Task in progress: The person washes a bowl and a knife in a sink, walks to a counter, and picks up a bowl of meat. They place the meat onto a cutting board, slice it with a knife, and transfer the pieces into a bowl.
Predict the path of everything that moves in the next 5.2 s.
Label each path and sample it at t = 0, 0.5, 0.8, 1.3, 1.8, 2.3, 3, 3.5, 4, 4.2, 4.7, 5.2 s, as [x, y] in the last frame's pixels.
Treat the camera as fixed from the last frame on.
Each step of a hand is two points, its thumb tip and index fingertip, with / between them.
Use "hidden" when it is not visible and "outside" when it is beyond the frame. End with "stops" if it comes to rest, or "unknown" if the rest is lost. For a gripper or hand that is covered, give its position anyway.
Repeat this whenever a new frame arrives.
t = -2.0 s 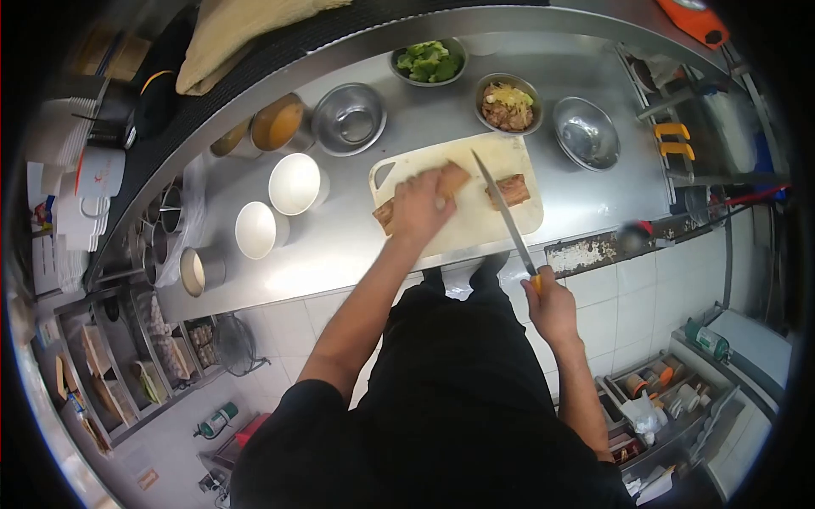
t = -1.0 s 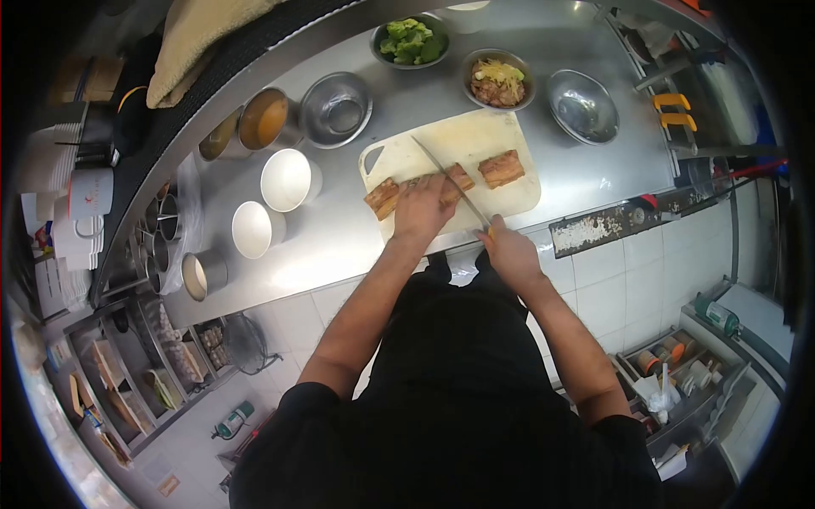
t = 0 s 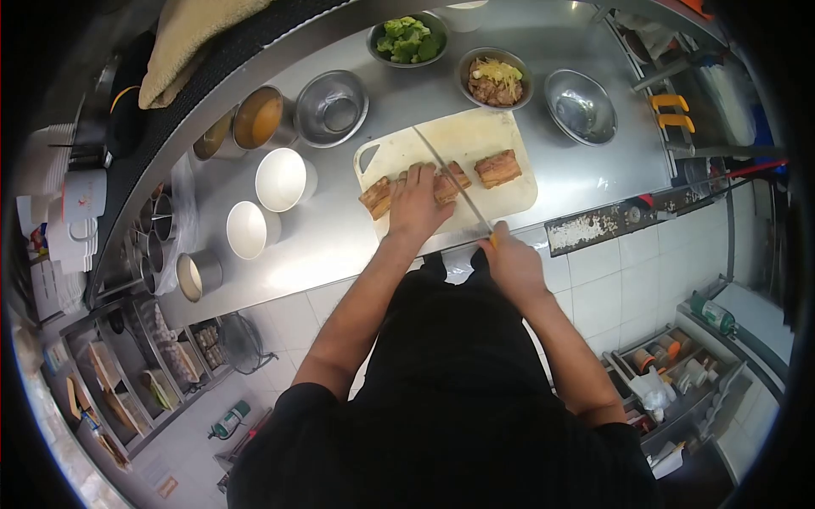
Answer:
yellow-handled knife: [460, 187] [461, 183] [469, 182] [477, 190] [492, 187] [536, 185] [460, 207] [445, 207] [436, 205] [442, 216] [426, 198] [455, 198]
pork belly piece: [446, 182] [449, 179] [452, 179] [450, 179] [459, 167] [497, 162] stops
pork belly piece: [377, 197] [377, 197] [377, 197] [377, 197] [377, 197] [377, 197] [423, 189] [423, 189] [422, 189] [422, 189] [423, 187] [427, 183]
left hand: [448, 202]/[434, 175] [458, 194]/[446, 171] [458, 195]/[444, 169] [454, 197]/[439, 159] [462, 191]/[448, 154] [503, 188]/[489, 145] [438, 205]/[420, 175] [428, 210]/[414, 186] [425, 212]/[408, 186] [424, 213]/[407, 189] [424, 213]/[408, 188] [435, 198]/[420, 174]
right hand: [483, 243]/[499, 239] [485, 227]/[498, 224] [490, 233]/[504, 230] [497, 241]/[512, 235] [506, 246]/[521, 242] [540, 239]/[556, 240] [485, 255]/[501, 251] [476, 254]/[489, 248] [471, 256]/[485, 248] [475, 264]/[490, 257] [453, 237]/[466, 229] [482, 243]/[497, 235]

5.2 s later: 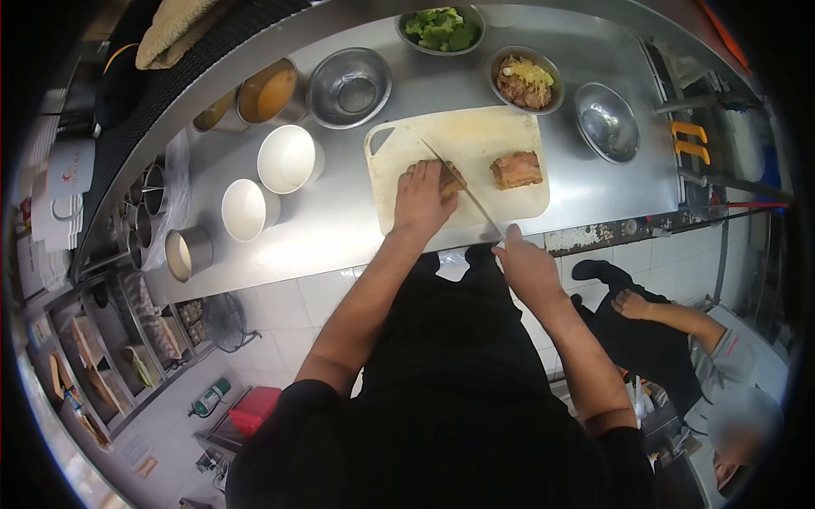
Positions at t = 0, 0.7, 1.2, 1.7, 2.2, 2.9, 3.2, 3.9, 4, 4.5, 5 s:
yellow-handled knife: [474, 200] [454, 194] [451, 197] [495, 192] [550, 210] [539, 200] [534, 201] [486, 192] [500, 180] [510, 169] [510, 169]
pork belly piece: [517, 165] [517, 165] [517, 165] [517, 165] [517, 165] [512, 169] [505, 168] [443, 182] [442, 181] [439, 182] [343, 174]
pork belly piece: [518, 179] [518, 179] [518, 179] [518, 179] [518, 179] [513, 179] [507, 179] [448, 192] [447, 191] [444, 191] hidden
pork belly piece: [446, 179] [440, 179] [438, 178] [443, 178] [446, 188] [442, 190] [442, 190] [427, 204] [427, 204] [434, 202] hidden
left hand: [452, 196]/[439, 169] [442, 200]/[431, 176] [441, 201]/[429, 175] [457, 197]/[435, 150] [460, 202]/[440, 166] [505, 173]/[493, 175] [496, 174]/[488, 176] [432, 190]/[428, 196] [430, 192]/[423, 197] [432, 191]/[430, 202] [328, 188]/[349, 186]
right hand: [497, 250]/[512, 243] [479, 247]/[493, 239] [473, 247]/[487, 240] [515, 256]/[534, 254] [558, 261]/[573, 261] [551, 254]/[564, 253] [547, 257]/[561, 255] [516, 248]/[531, 243] [524, 237]/[538, 232] [474, 180]/[470, 168] [361, 170]/[352, 152]

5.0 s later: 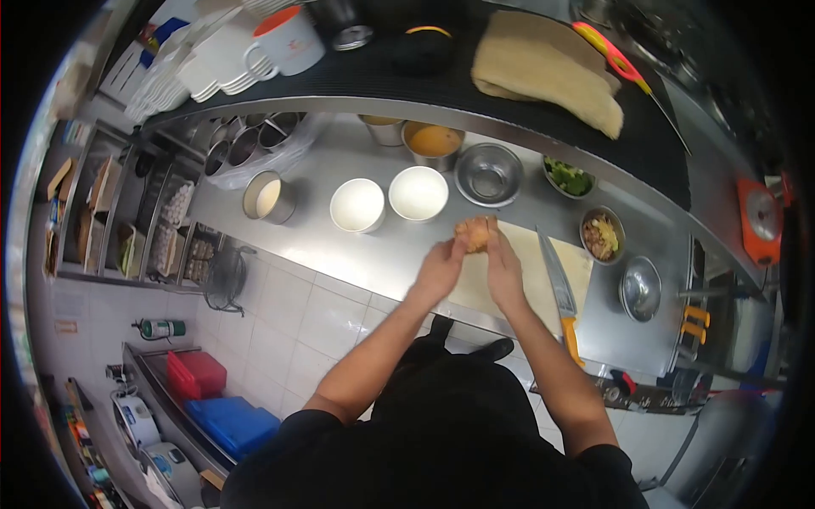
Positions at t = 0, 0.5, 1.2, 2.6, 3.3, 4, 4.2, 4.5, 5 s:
pork belly piece: [474, 233] [424, 202] [432, 217] stops
left hand: [463, 236]/[465, 243] [412, 181]/[417, 204] [417, 206]/[415, 223] [385, 277]/[374, 272] [338, 243]/[332, 247] [326, 274]/[317, 273] [317, 294]/[309, 293] [326, 246]/[326, 254] [330, 218]/[326, 226]
right hand: [496, 238]/[490, 223] [420, 181]/[425, 188] [425, 202]/[426, 210] [638, 299]/[634, 309] [635, 322]/[622, 321] [626, 184]/[632, 179] [635, 184]/[640, 183] [641, 190]/[647, 193] [502, 218]/[505, 234]

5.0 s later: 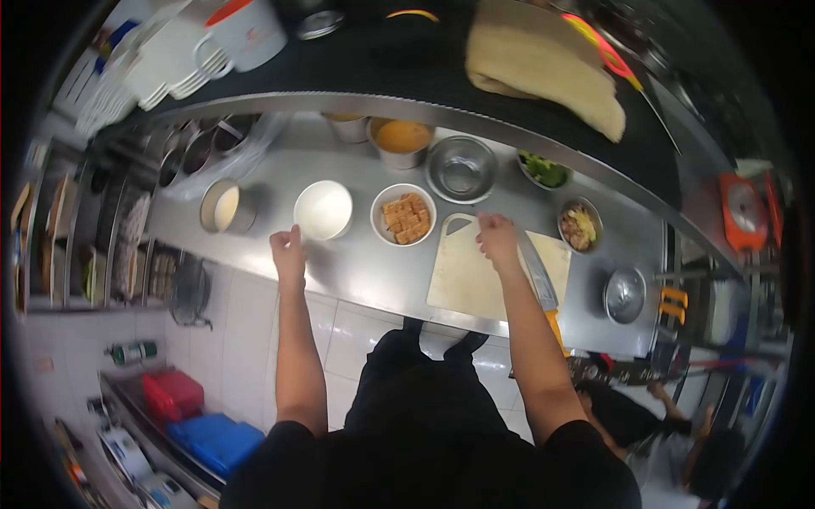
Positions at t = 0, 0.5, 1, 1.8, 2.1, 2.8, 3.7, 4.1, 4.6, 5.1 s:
empty steel bowl: [624, 295] [624, 295] [624, 295] [553, 254] [580, 287] [617, 290] stops
empty steel bowl: [461, 169] [461, 169] [461, 169] [464, 168] [475, 159] [484, 143] stops
white paper bowl: [323, 210] [323, 210] [323, 210] [323, 210] [323, 210] [323, 210] [324, 209] [453, 218] [530, 213] [536, 208]
left hand: [296, 227]/[291, 236] [293, 215]/[283, 215] [383, 241]/[380, 225] [459, 203]/[462, 190] [469, 188]/[469, 185] [370, 216]/[359, 206] [303, 221]/[298, 223] [415, 224]/[412, 212] [517, 208]/[507, 208] [362, 215]/[351, 207]
right hand: [480, 216]/[483, 232] [535, 274]/[533, 277] [621, 320]/[614, 329] [563, 280]/[563, 270] [583, 313]/[584, 304] [616, 329]/[606, 329] [538, 337]/[540, 333] [568, 378]/[569, 375] [554, 405]/[552, 404] [535, 372]/[536, 369]

